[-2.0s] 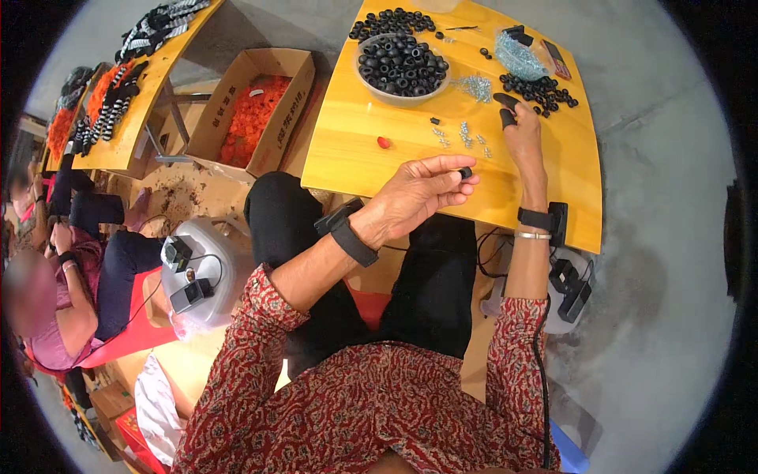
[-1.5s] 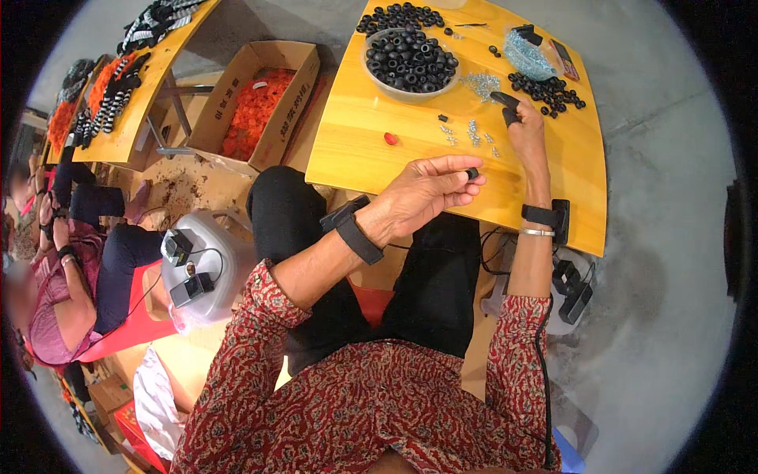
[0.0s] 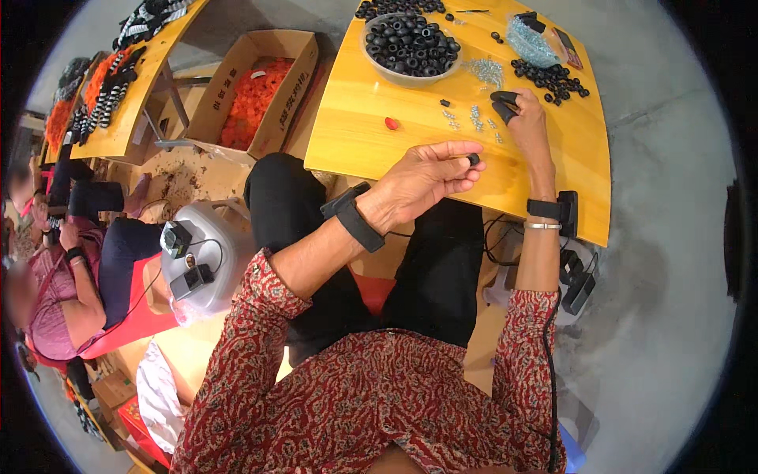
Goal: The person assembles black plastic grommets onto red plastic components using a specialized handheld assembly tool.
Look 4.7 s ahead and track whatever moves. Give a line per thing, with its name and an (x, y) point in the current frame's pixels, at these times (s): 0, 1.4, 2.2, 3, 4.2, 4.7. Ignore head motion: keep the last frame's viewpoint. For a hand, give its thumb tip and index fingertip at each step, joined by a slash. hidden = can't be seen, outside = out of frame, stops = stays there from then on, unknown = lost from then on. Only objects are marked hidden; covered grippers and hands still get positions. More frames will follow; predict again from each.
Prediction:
small black plastic insert: (445, 103) (445, 103) (445, 103) (443, 102) hidden (476, 171)
left hand: (464, 162)/(478, 151) (472, 169)/(483, 158) (465, 164)/(480, 162) (453, 154)/(462, 144) (465, 162)/(475, 158) (464, 165)/(475, 163)
right hand: (498, 105)/(499, 97) (490, 185)/(506, 157) (501, 166)/(502, 150) (464, 104)/(462, 96) (486, 175)/(493, 159) (485, 180)/(490, 163)

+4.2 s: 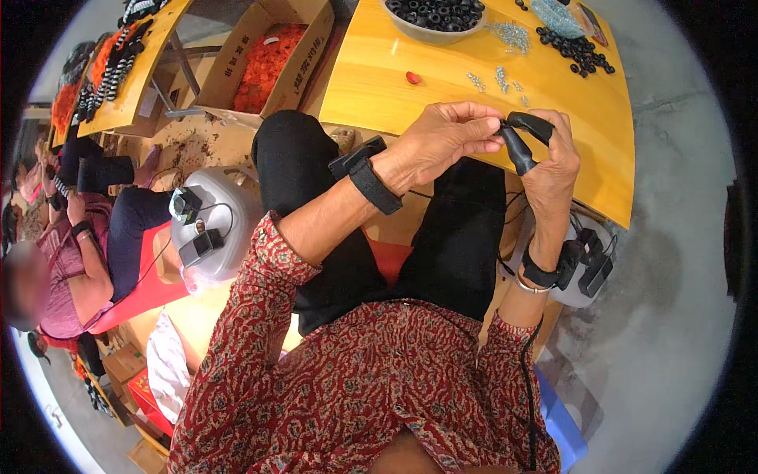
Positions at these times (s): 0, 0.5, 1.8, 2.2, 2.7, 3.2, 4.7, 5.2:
small black plastic insert: hidden (503, 128) (501, 133) (503, 132) (505, 133) (505, 133) (504, 136) (499, 144)
left hand: (490, 120)/(500, 119) (489, 124)/(500, 124) (483, 114)/(495, 114) (488, 118)/(498, 114) (491, 121)/(501, 115) (491, 121)/(501, 116) (498, 130)/(503, 121) (497, 134)/(501, 127)
right hand: (512, 136)/(520, 119) (511, 141)/(516, 124) (505, 147)/(516, 133) (505, 148)/(517, 133) (506, 148)/(518, 133) (506, 148)/(517, 136) (505, 146)/(518, 138) (497, 156)/(521, 134)

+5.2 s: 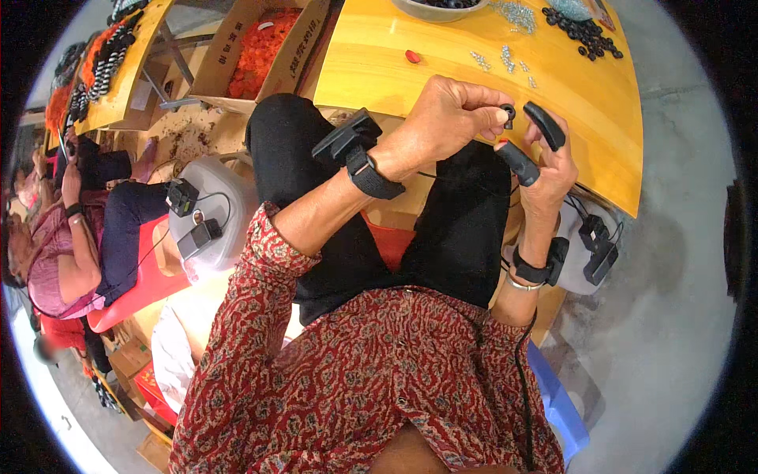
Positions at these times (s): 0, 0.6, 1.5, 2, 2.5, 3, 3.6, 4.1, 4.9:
black plastic grommet: (508, 113) (513, 136) (520, 143) (523, 147) (530, 158) (527, 156) (528, 159) (533, 174) (535, 179)
left hand: (504, 115)/(508, 107) (509, 136)/(518, 131) (507, 144)/(504, 118) (512, 184)/(533, 131) (518, 198)/(543, 139) (518, 193)/(539, 140) (516, 196)/(536, 140) (518, 208)/(544, 154) (518, 207)/(542, 159)
right hand: (504, 138)/(529, 115) (496, 151)/(515, 119) (493, 160)/(504, 132) (508, 160)/(518, 143) (510, 173)/(525, 156) (511, 170)/(524, 151) (511, 173)/(525, 153) (513, 182)/(532, 165) (516, 184)/(538, 170)

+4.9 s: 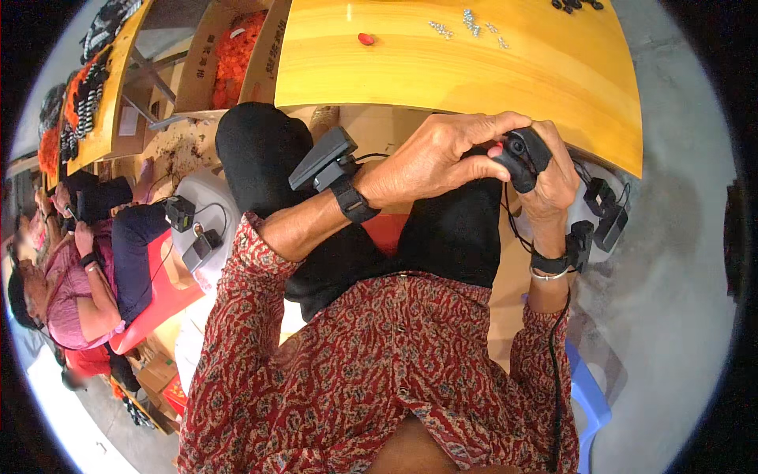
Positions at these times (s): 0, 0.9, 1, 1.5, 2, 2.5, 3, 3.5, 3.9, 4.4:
black plastic grommet: (557, 4) (557, 4) (557, 4) (557, 4) (560, 4) (496, 51) (467, 63) (454, 54) (462, 56) (461, 54)
left hand: (501, 178)/(522, 122) (494, 135)/(503, 94) (492, 135)/(502, 101) (497, 125)/(513, 99) (495, 104)/(505, 87) (466, 57)/(476, 45) (458, 61)/(473, 56) (445, 49)/(466, 52) (449, 49)/(472, 54) (452, 49)/(472, 54)
right hand: (496, 153)/(518, 134) (654, 169)/(658, 165) (652, 152)/(658, 147) (582, 22)/(587, 22) (565, 24)/(568, 18) (504, 69)/(512, 47) (493, 82)/(495, 61) (533, 29)/(526, 12) (507, 8)/outside (500, 6)/outside

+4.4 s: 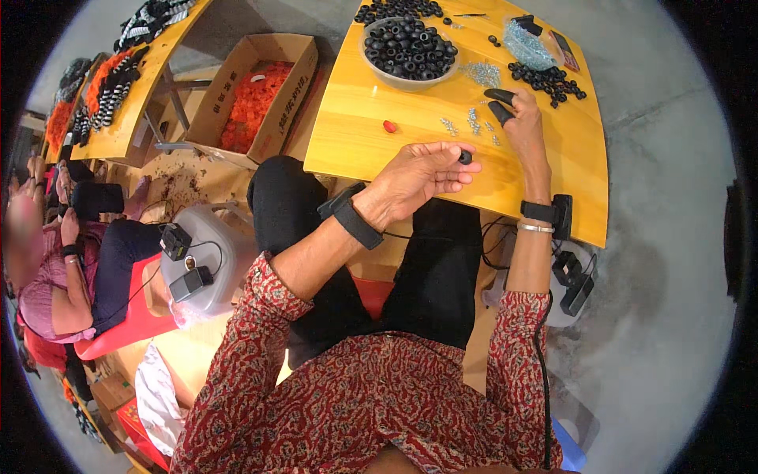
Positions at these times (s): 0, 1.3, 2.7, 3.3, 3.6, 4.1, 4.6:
black plastic grommet: (465, 156) (457, 159) (485, 187) (486, 175) (481, 166) (475, 166) (468, 162)
left hand: (457, 148)/(471, 152) (454, 146)/(468, 143) (466, 175)/(479, 174) (461, 166)/(476, 166) (459, 161)/(473, 158) stops
right hand: (497, 105)/(494, 93) (485, 173)/(490, 154) (483, 188)/(486, 167) (562, 120)/(566, 115) (561, 115)/(562, 109) (556, 119)/(559, 113) (553, 128)/(555, 122)

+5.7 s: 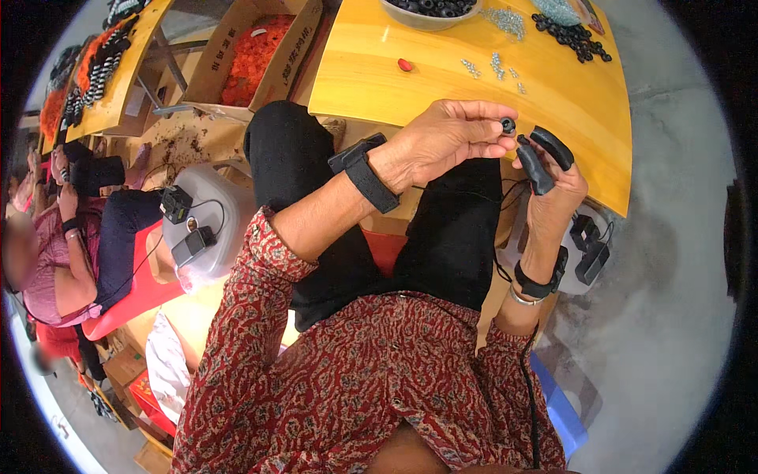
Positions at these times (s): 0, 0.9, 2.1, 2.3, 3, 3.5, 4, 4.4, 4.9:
small black plastic insert: (522, 140) (526, 138) (517, 143) (518, 144) (517, 143) (514, 143) (508, 139) stops
right hand: (526, 152)/(538, 132) (529, 152)/(538, 134) (520, 157)/(535, 137) (522, 157)/(535, 137) (523, 155)/(534, 137) (519, 153)/(530, 136) (514, 150)/(525, 133) stops

